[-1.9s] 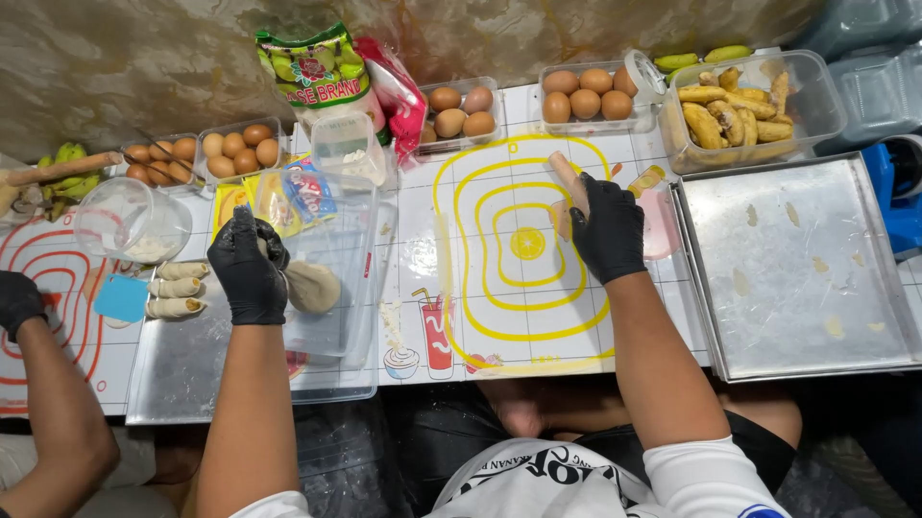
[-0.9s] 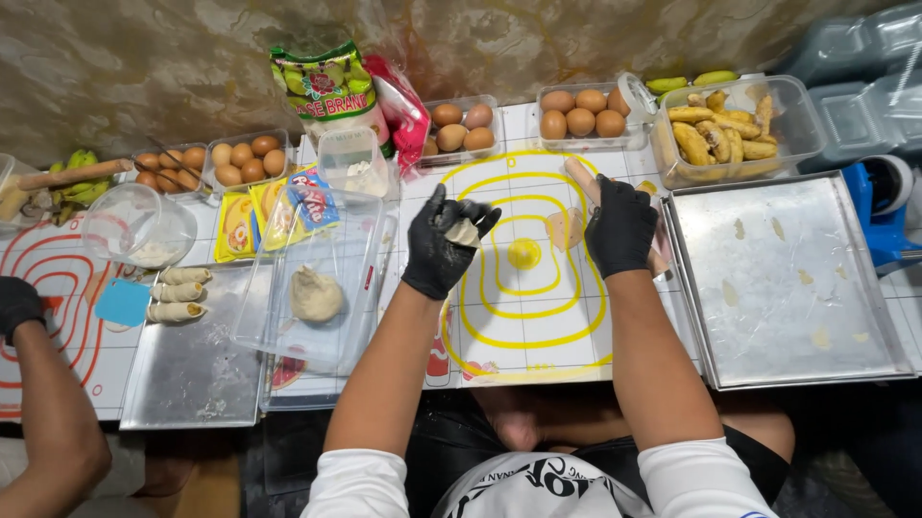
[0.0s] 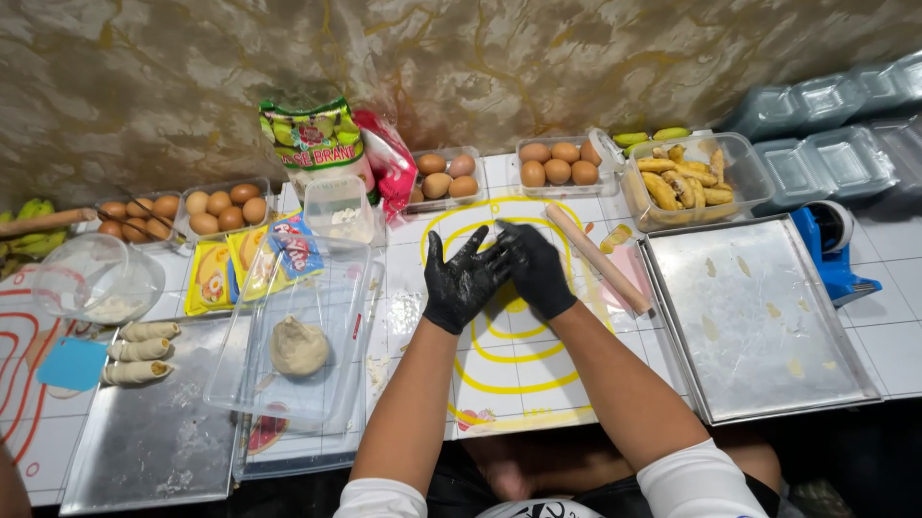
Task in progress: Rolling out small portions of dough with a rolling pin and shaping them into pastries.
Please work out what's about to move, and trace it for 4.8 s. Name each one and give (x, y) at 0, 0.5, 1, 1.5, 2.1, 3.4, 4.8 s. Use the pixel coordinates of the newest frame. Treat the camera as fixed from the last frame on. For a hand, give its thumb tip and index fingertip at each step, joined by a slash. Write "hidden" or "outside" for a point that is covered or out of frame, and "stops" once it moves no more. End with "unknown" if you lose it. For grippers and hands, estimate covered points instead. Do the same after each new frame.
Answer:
small piece of dough: (481, 257) (493, 247) (473, 267) (470, 261) (495, 243) (511, 243) (507, 248)
left hand: (433, 231)/(485, 228) (478, 226)/(504, 230) (454, 228)/(474, 271) (441, 227)/(472, 252) (501, 232)/(495, 221) (509, 241)/(507, 232) (511, 246)/(506, 235)
right hand: (507, 243)/(501, 223) (513, 247)/(487, 227) (533, 243)/(512, 226) (507, 251)/(507, 229) (496, 253)/(502, 245) (507, 240)/(508, 233) (508, 245)/(509, 236)

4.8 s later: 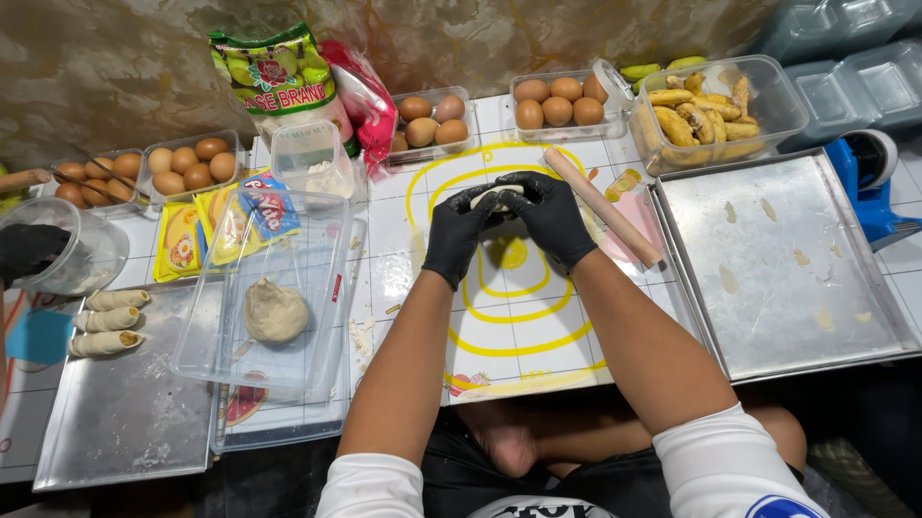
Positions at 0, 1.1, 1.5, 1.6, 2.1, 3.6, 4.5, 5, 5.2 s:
small piece of dough: (497, 196) (498, 201) (506, 195) (517, 193) (535, 204) (542, 193) (543, 180) (563, 193) (550, 199)
left hand: (502, 194)/(497, 182) (494, 185)/(490, 180) (463, 186)/(479, 170) (439, 180)/(465, 166) (444, 179)/(475, 171) (447, 181)/(475, 174) stops
right hand: (498, 192)/(499, 181) (485, 211)/(488, 195) (497, 193)/(497, 174) (521, 184)/(517, 165) (530, 157)/(523, 161) (535, 162)/(528, 148) (542, 163)/(543, 151) (579, 145)/(563, 188) (545, 159)/(533, 149)

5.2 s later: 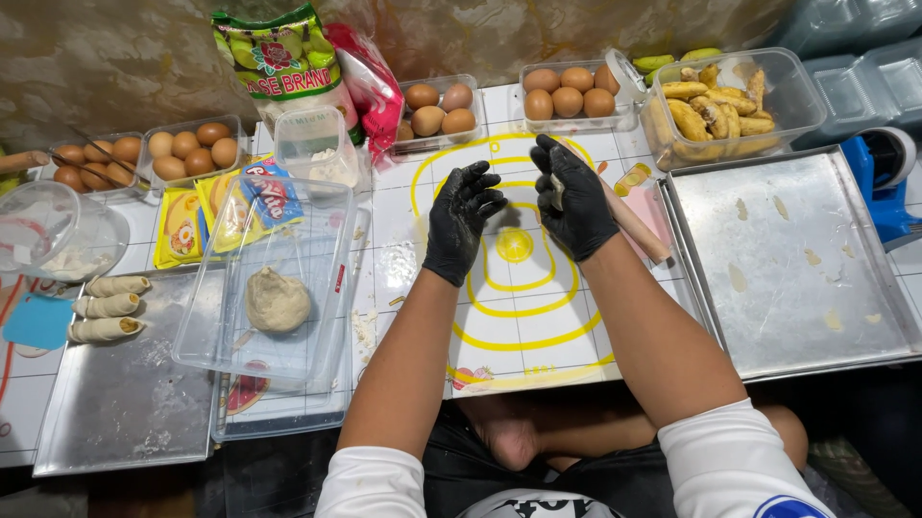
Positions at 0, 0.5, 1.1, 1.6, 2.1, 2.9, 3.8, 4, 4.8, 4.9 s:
small piece of dough: (556, 191) (559, 191) (565, 174) (563, 191) (556, 170) (573, 183) (583, 174) (554, 160) (583, 172) (558, 167)
right hand: (553, 150)/(540, 140) (560, 146)/(542, 142) (564, 133)/(557, 154) (561, 150)/(546, 137) (553, 147)/(545, 142) (583, 134)/(581, 174) (600, 131)/(580, 164) (554, 153)/(549, 130) (597, 132)/(584, 163) (570, 144)/(559, 137)

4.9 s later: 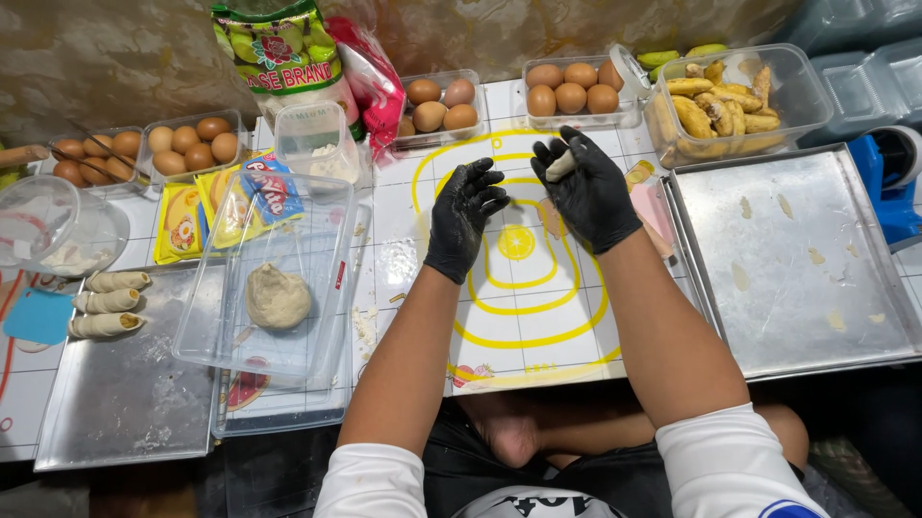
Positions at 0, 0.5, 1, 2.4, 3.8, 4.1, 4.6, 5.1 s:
small piece of dough: (562, 164) (580, 179) (556, 175) (479, 212) hidden (560, 186) (595, 170) (502, 208)
left hand: (461, 168)/(489, 160) (463, 168)/(490, 162) (453, 161)/(507, 153) (448, 158)/(462, 206) (422, 162)/(477, 145) (423, 163)/(476, 148) (430, 162)/(478, 150) (479, 163)/(509, 159)
right hand: (574, 141)/(563, 134) (591, 131)/(578, 178) (582, 140)/(546, 150) (536, 167)/(554, 130) (593, 133)/(584, 180) (552, 152)/(545, 130) (617, 130)/(592, 173) (507, 181)/(493, 149)

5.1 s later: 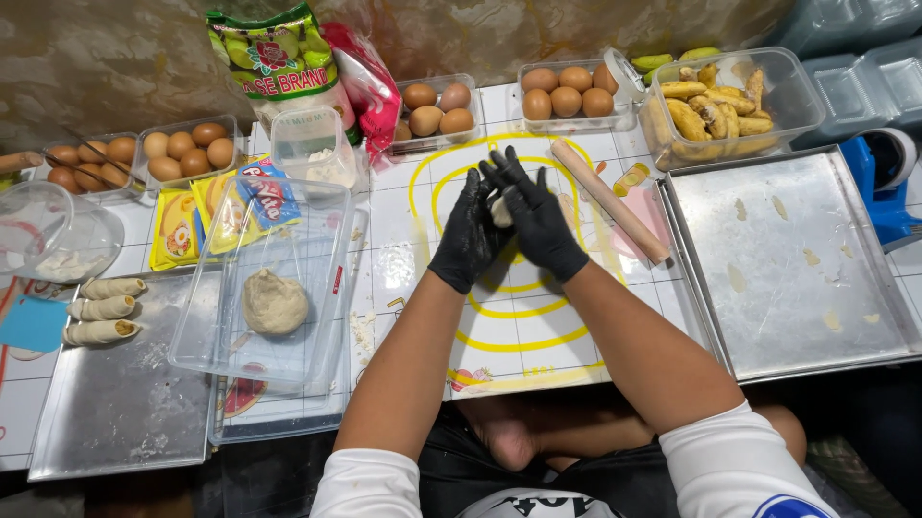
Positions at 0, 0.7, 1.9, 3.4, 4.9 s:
small piece of dough: (501, 211) (483, 220) hidden (504, 182) (507, 219)
left hand: (478, 166)/(508, 162) (491, 176)/(495, 167) (424, 168)/(473, 150) (484, 171)/(513, 172) (425, 166)/(454, 157)
right hand: (506, 184)/(493, 152) (553, 165)/(557, 129) (634, 131)/(610, 177) (544, 172)/(528, 139) (496, 210)/(496, 200)

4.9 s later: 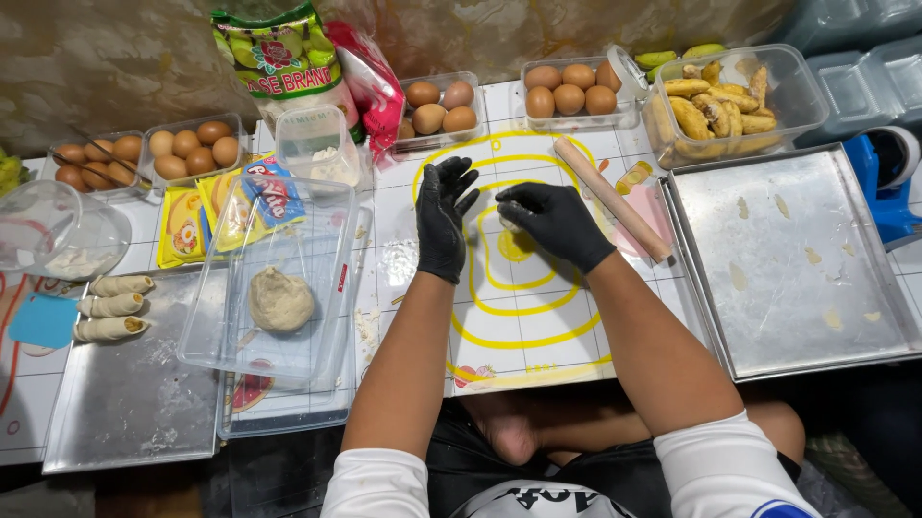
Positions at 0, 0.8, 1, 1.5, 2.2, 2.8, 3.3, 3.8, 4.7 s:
left hand: (429, 167)/(457, 157) (447, 167)/(466, 165) (449, 168)/(467, 165) (450, 169)/(468, 168) (467, 170)/(476, 172) stops
right hand: (499, 210)/(499, 200) (510, 260)/(501, 224) (512, 270)/(510, 224) (500, 270)/(500, 222) (527, 250)/(521, 209) (520, 260)/(509, 215) (516, 257)/(503, 201) (515, 270)/(502, 216) (531, 249)/(523, 211)

